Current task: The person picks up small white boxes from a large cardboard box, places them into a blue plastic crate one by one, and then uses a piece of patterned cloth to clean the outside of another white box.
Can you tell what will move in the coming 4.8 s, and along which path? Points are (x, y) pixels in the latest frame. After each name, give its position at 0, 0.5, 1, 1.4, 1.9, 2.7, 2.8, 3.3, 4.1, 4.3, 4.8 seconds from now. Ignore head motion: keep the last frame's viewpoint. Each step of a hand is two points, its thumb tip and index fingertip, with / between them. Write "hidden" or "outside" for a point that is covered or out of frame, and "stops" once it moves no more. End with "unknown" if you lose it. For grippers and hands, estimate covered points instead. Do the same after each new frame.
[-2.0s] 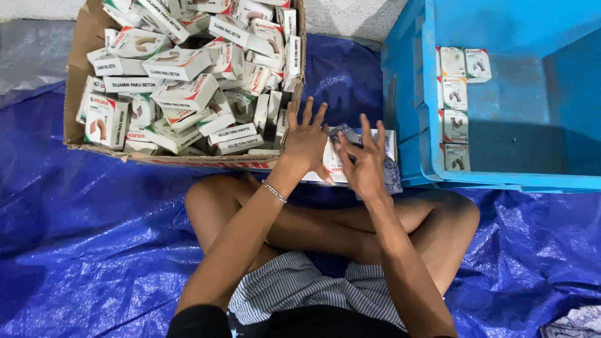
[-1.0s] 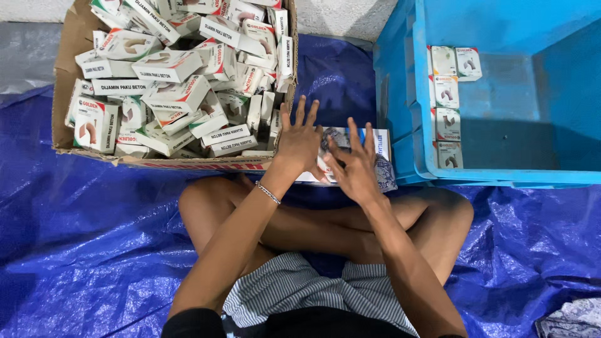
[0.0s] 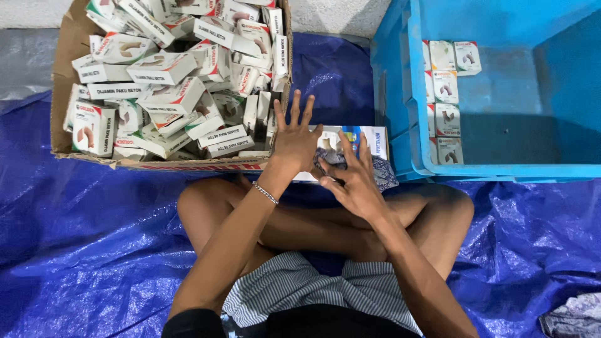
blue patterned cloth: (372, 171) (360, 160) (369, 169) (363, 163) (369, 168) (372, 164) (372, 166) (363, 159) (365, 163) (363, 163) (359, 164)
left hand: (312, 173)/(320, 127) (324, 183)/(321, 127) (321, 179)/(321, 126) (325, 183)/(322, 127) (314, 170)/(321, 126) (323, 180)/(321, 126) (318, 177)/(321, 126) (326, 183)/(320, 127) stops
right hand: (319, 179)/(318, 171) (347, 156)/(343, 141) (324, 174)/(320, 163) (346, 166)/(340, 152) (321, 172)/(318, 160) (327, 151)/(326, 138) (324, 160)/(321, 150) (346, 159)/(341, 143) (346, 171)/(337, 154) (345, 168)/(339, 149) (351, 167)/(350, 145)

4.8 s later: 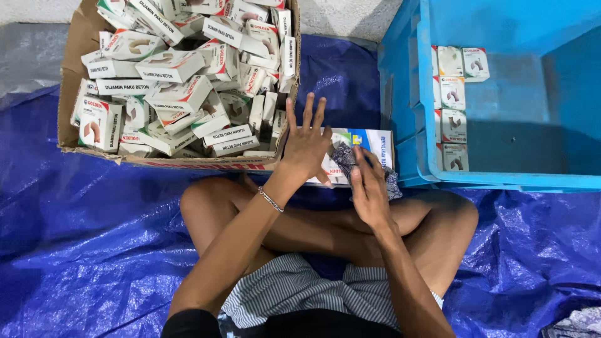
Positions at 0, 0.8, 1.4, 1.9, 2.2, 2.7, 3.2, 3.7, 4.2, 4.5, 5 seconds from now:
small white Golden box: (336, 161) (349, 154) (348, 155) (342, 154) (340, 154) (342, 161) (337, 153) (335, 159) stops
blue patterned cloth: (364, 167) (372, 164) (365, 174) (360, 176) (357, 177) (362, 170) (357, 176) (360, 170) stops
left hand: (330, 185)/(328, 129) (351, 178)/(353, 119) (342, 186)/(345, 131) (339, 189)/(340, 136) (338, 191)/(340, 131) (343, 191)/(340, 132) (330, 184)/(338, 132) (343, 186)/(334, 132) (343, 187)/(333, 134) (343, 185)/(332, 133) (343, 187)/(329, 137)
right hand: (356, 170)/(356, 148) (368, 164)/(373, 145) (351, 174)/(348, 157) (345, 169)/(338, 153) (343, 165)/(337, 149) (349, 148)/(346, 131) (337, 175)/(333, 161) (342, 149)/(341, 136) (344, 151)/(343, 136) (343, 154)/(341, 140) (345, 145)/(346, 134)

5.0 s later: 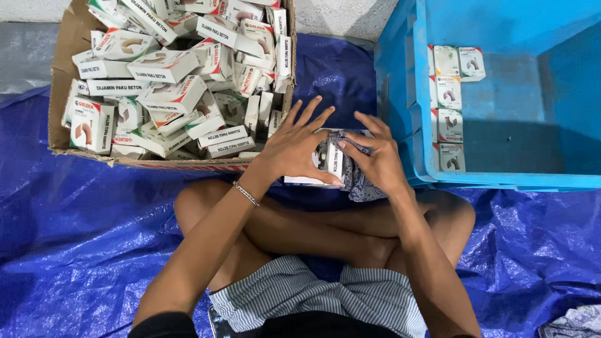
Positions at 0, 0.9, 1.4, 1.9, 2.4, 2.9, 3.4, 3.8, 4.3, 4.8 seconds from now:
left hand: (340, 187)/(327, 137) (339, 163)/(337, 135) (331, 166)/(328, 146) (330, 174)/(338, 129) (327, 172)/(332, 133) (329, 175)/(331, 135) (328, 177)/(331, 136) (328, 175)/(330, 134) stops
right hand: (343, 145)/(343, 134) (365, 143)/(359, 130) (361, 157)/(353, 143) (363, 140)/(363, 128) (340, 167)/(335, 163) (337, 141)/(339, 133) (339, 139)/(340, 134) (337, 166)/(334, 162) (335, 151)/(337, 141) (340, 160)/(331, 143)

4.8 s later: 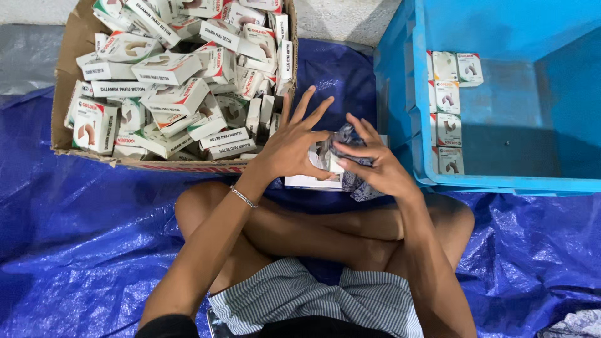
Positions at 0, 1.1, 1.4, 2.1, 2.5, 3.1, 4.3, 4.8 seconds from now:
small white Golden box: (333, 157) (333, 156) (332, 156) (340, 156) (345, 161) (337, 152) stops
left hand: (333, 178)/(330, 140) (331, 177)/(329, 137) (333, 178)/(329, 138) (331, 174)/(343, 135) (334, 180)/(357, 139) (339, 182)/(336, 124) (333, 187)/(340, 130) (336, 189)/(340, 132)
right hand: (341, 164)/(332, 147) (338, 157)/(326, 141) (343, 169)/(330, 155) (347, 159)/(357, 137) (341, 174)/(360, 144) (347, 177)/(345, 165) (343, 171)/(331, 157) (338, 175)/(329, 167)

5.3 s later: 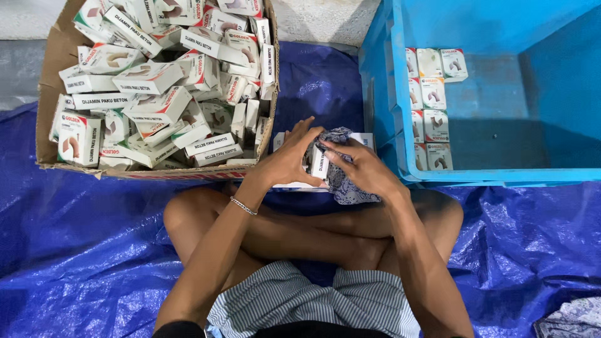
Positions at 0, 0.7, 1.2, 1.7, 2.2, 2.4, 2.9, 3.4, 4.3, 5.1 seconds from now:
blue patterned cloth: (347, 171) (350, 171) (348, 179) (344, 186) (345, 175) (346, 184) (345, 174) (348, 173) (345, 185) (346, 186)
right hand: (325, 152)/(315, 143) (327, 155)/(319, 143) (326, 175)/(314, 165) (322, 192)/(313, 179) (328, 162)/(317, 151) (326, 186)/(316, 178) (331, 155)/(319, 147) (334, 149)/(325, 138) (330, 180)/(320, 175) (325, 183)/(317, 176)

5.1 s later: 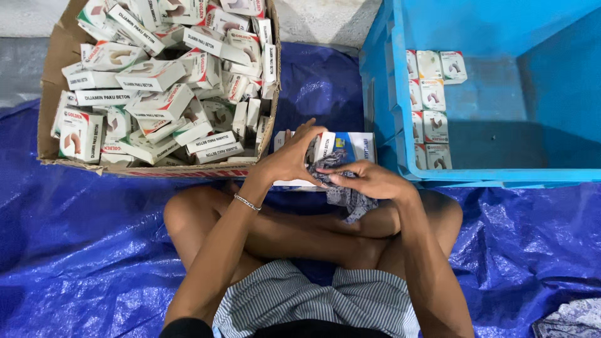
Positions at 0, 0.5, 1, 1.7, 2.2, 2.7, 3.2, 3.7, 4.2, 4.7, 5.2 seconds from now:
blue patterned cloth: (347, 184) (347, 168) (347, 168) (351, 165) (352, 171) (349, 175) (351, 170) (349, 177) (346, 175) (347, 168) (345, 164)
left hand: (329, 190)/(326, 128) (334, 190)/(326, 128) (331, 154)/(319, 145) (338, 184)/(332, 145) (338, 191)/(336, 148) (335, 190)/(330, 150) (336, 193)/(331, 150) (332, 195)/(332, 143) (326, 180)/(331, 139) (317, 175)/(322, 134) (322, 177)/(323, 134)
right hand: (326, 180)/(318, 174) (333, 146)/(325, 133) (345, 144)/(340, 121) (348, 153)/(336, 135) (345, 159)/(330, 143) (338, 178)/(322, 159) (346, 165)/(331, 145) (342, 182)/(330, 167) (337, 181)/(325, 165) (339, 165)/(330, 147) (339, 158)/(328, 141)

